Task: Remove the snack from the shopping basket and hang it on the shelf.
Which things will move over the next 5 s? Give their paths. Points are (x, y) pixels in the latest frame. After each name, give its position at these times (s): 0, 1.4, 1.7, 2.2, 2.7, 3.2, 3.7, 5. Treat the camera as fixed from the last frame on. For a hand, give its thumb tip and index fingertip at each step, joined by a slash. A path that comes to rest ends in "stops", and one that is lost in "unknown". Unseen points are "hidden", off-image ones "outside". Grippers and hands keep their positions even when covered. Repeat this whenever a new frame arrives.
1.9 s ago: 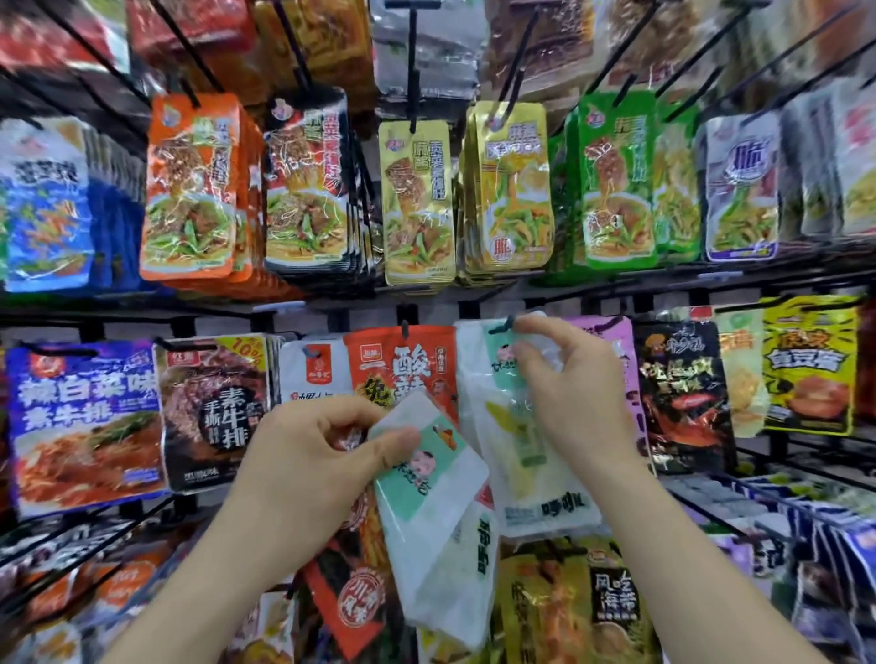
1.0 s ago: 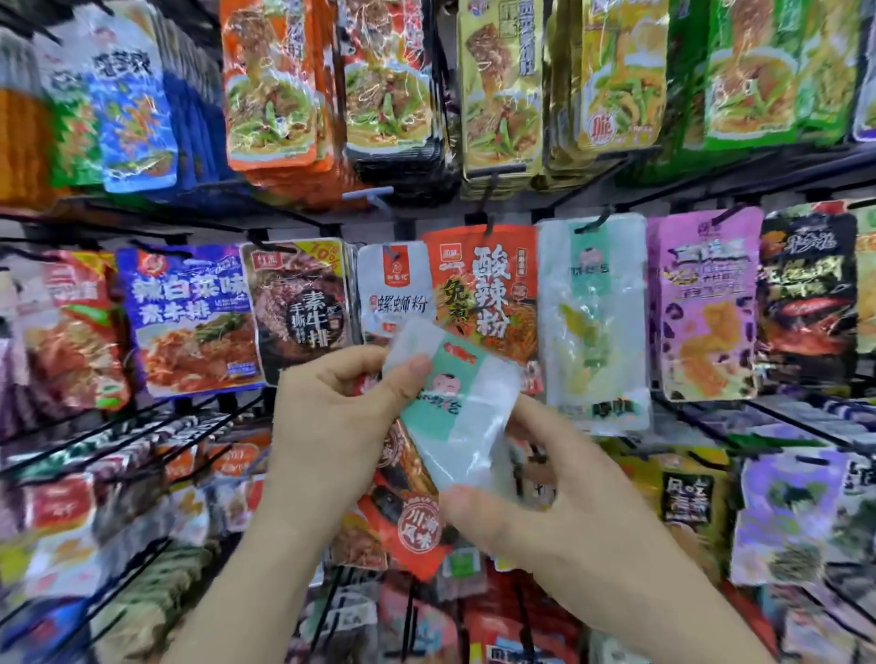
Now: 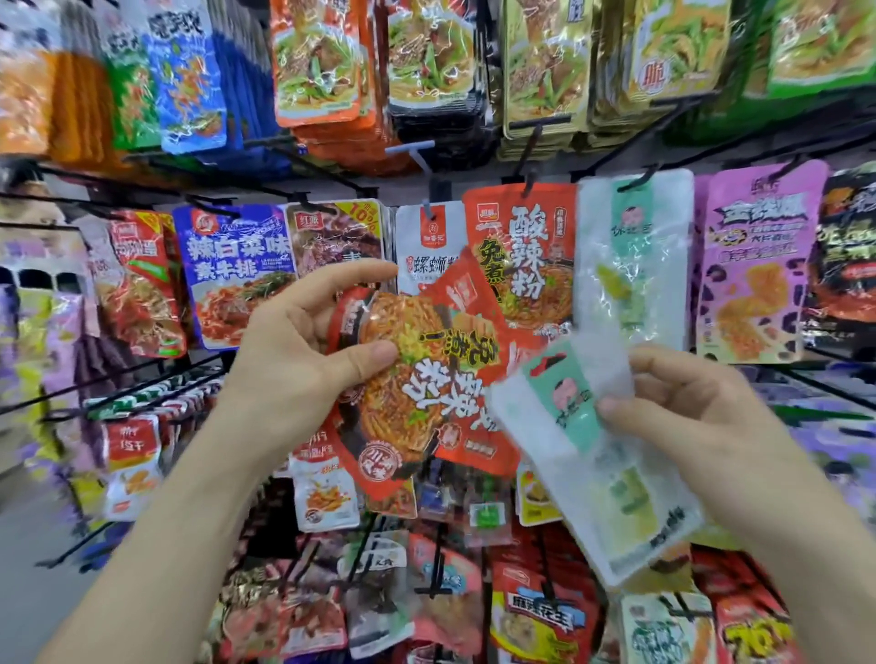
translucent white snack pouch with green label: (595, 459) (632, 419) (635, 385) (640, 338) (637, 334) (649, 360) (648, 369) (642, 403)
red hot-and-sour noodle packet: (479, 308) (550, 424) (551, 387) (555, 236) (542, 201) (540, 230) (539, 249) (565, 180)
red hot-and-sour noodle packet: (411, 390) (400, 355) (428, 382) (538, 293) (545, 243) (519, 298) (490, 312) (558, 248)
left hand: (402, 355)/(402, 274) (337, 367)/(403, 300) (360, 345)/(413, 352) (508, 239)/(516, 242) (491, 191)/(519, 165) (497, 218)/(514, 163) (495, 220)/(511, 170) (520, 257)/(524, 189)
right hand: (585, 409)/(574, 389) (604, 340)/(618, 323) (601, 306)/(612, 280) (597, 256)/(613, 205) (575, 223)/(553, 173) (584, 259)/(562, 197) (596, 288)/(556, 241) (584, 291)/(608, 192)

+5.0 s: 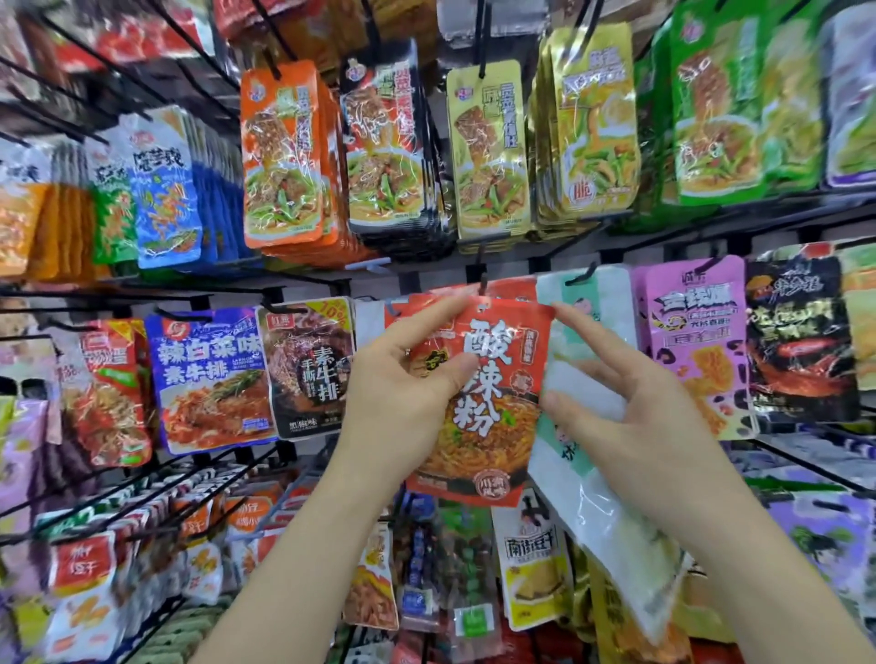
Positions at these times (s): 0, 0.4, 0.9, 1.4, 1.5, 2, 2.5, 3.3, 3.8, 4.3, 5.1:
translucent white snack pouch with green label: (602, 507) (609, 475) (596, 449) (610, 464) (627, 467) (624, 456) (622, 425) (611, 398) (592, 382) (584, 367) (584, 367)
red hot-and-sour noodle packet: (479, 400) (484, 367) (488, 362) (486, 360) (488, 360) (519, 329) stops
left hand: (476, 358)/(473, 299) (476, 332)/(476, 268) (487, 314)/(474, 260) (499, 365)/(472, 272) (502, 359)/(470, 270) (494, 372)/(462, 291) (508, 338)/(504, 307) (581, 308)/(580, 258) (579, 361)/(558, 279) (606, 381)/(571, 304) outside
right hand: (537, 391)/(547, 301) (557, 365)/(518, 311) (559, 346)/(526, 312) (571, 357)/(541, 312) (576, 352)/(558, 309) (609, 336)/(609, 328) (643, 308)/(644, 313) (618, 363)/(617, 301) (619, 398)/(632, 328) (623, 404)/(635, 343) outside

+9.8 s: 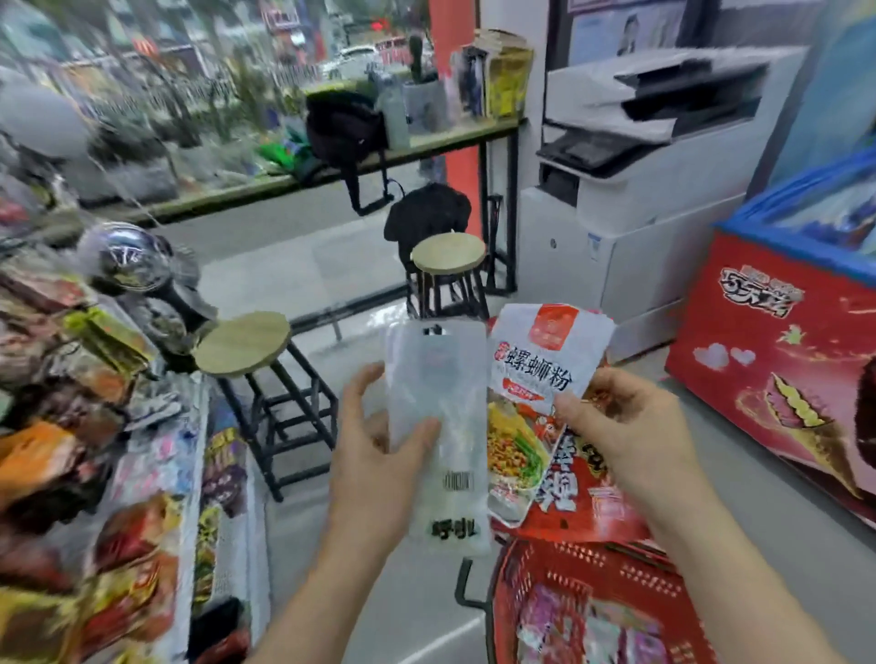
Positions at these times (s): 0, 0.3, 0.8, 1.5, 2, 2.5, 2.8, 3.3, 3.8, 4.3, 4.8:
translucent white snack pouch with green label: (438, 431) (408, 371) (212, 488) hidden hidden hidden hidden hidden hidden hidden hidden
white snail-noodle packet: (531, 411) (476, 377) (379, 401) outside hidden outside hidden outside outside outside hidden
red hot-and-sour noodle packet: (582, 486) (516, 444) (463, 434) outside outside outside hidden outside outside outside outside
left hand: (434, 415)/(396, 365) (429, 375)/(410, 345) (206, 481)/(235, 441) unknown
right hand: (551, 400)/(555, 393) (482, 362)/(522, 299) (400, 354)/(378, 353) outside unknown

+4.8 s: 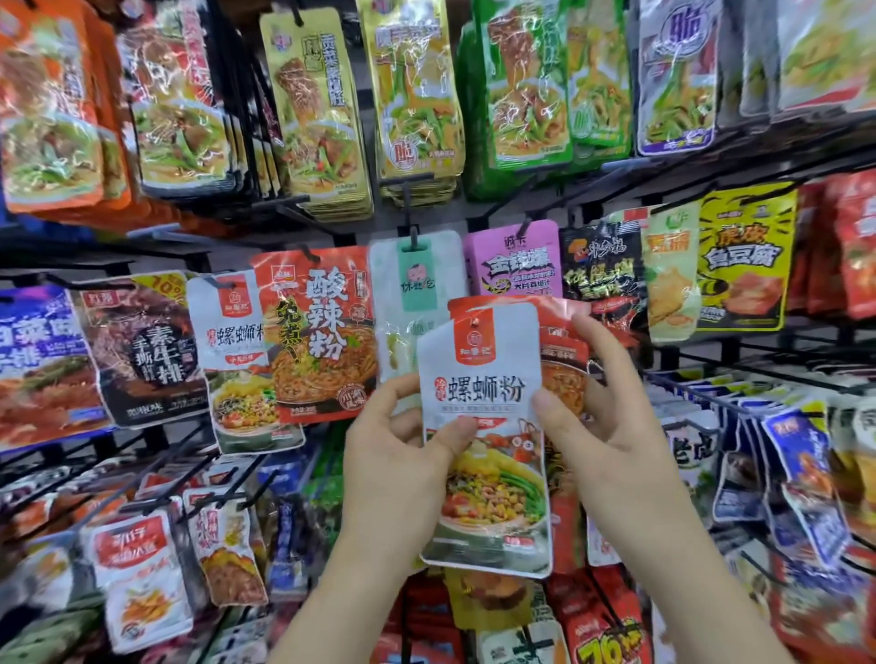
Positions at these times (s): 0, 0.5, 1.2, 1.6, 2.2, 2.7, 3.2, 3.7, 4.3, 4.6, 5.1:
white snail-noodle packet: (486, 441) (415, 445) (277, 511) (121, 412) (140, 376) (182, 365) (210, 362) (196, 310) stops
red hot-and-sour noodle packet: (564, 411) (527, 452) (417, 526) (278, 445) (270, 425) (267, 416) (315, 427) (334, 433) (301, 436) (280, 431) (233, 403)
red hot-and-sour noodle packet: hidden (561, 327) (394, 342) (292, 298) (295, 295) (287, 289) (337, 309) (360, 314) (316, 305) (293, 297) (317, 312)
left hand: (481, 417)/(456, 376) (408, 411)/(379, 303) (262, 382)/(244, 369) (163, 338)/(137, 276) (178, 312)/(153, 251) (231, 333)/(191, 258) (246, 333)/(204, 282) (271, 361)/(272, 289) (243, 336)/(251, 327) (286, 451)/(264, 359) (159, 369)/(163, 360)
right hand: (533, 390)/(566, 306) (523, 404)/(509, 372) (342, 424)/(336, 434) (240, 373)/(231, 364) (264, 371)/(249, 357) (265, 378)/(244, 313) (309, 378)/(320, 292) (328, 378)/(348, 296) (301, 364)/(352, 270) (278, 357)/(330, 282) (337, 358)/(343, 358)

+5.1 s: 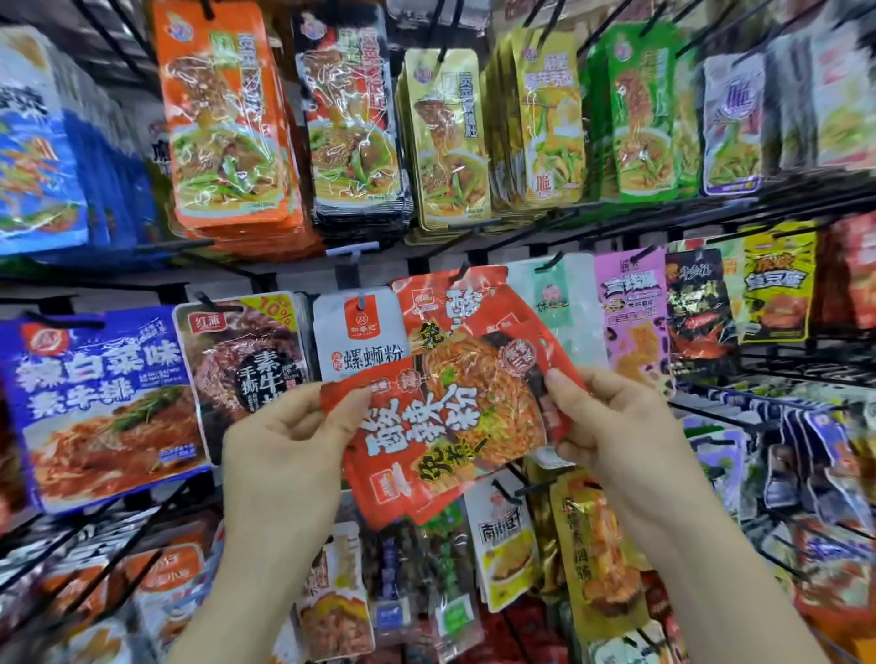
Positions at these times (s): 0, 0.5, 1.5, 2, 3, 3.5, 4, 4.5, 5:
red hot-and-sour noodle packet: (445, 422) (423, 542) (463, 495) (413, 500) (413, 480) (418, 474) (430, 470) (460, 457) (496, 363)
red hot-and-sour noodle packet: (513, 329) (525, 431) (505, 336) (511, 373) (471, 348) (459, 345) (469, 309) (469, 309) hidden
left hand: (369, 390)/(367, 381) (434, 407)/(430, 396) (522, 403)/(509, 349) (470, 374)/(465, 387) (451, 368)/(441, 286) (454, 372)/(436, 290) (445, 339)/(447, 303) (417, 388)/(409, 374) (460, 277)/(474, 261)
right hand: (551, 371)/(537, 372) (542, 349)/(548, 346) (501, 287)/(503, 265) (508, 293)/(505, 248) (466, 266)/(482, 253) (451, 332)/(484, 288) (416, 408)/(449, 302) (444, 426)/(461, 366) (491, 277)/(490, 263)

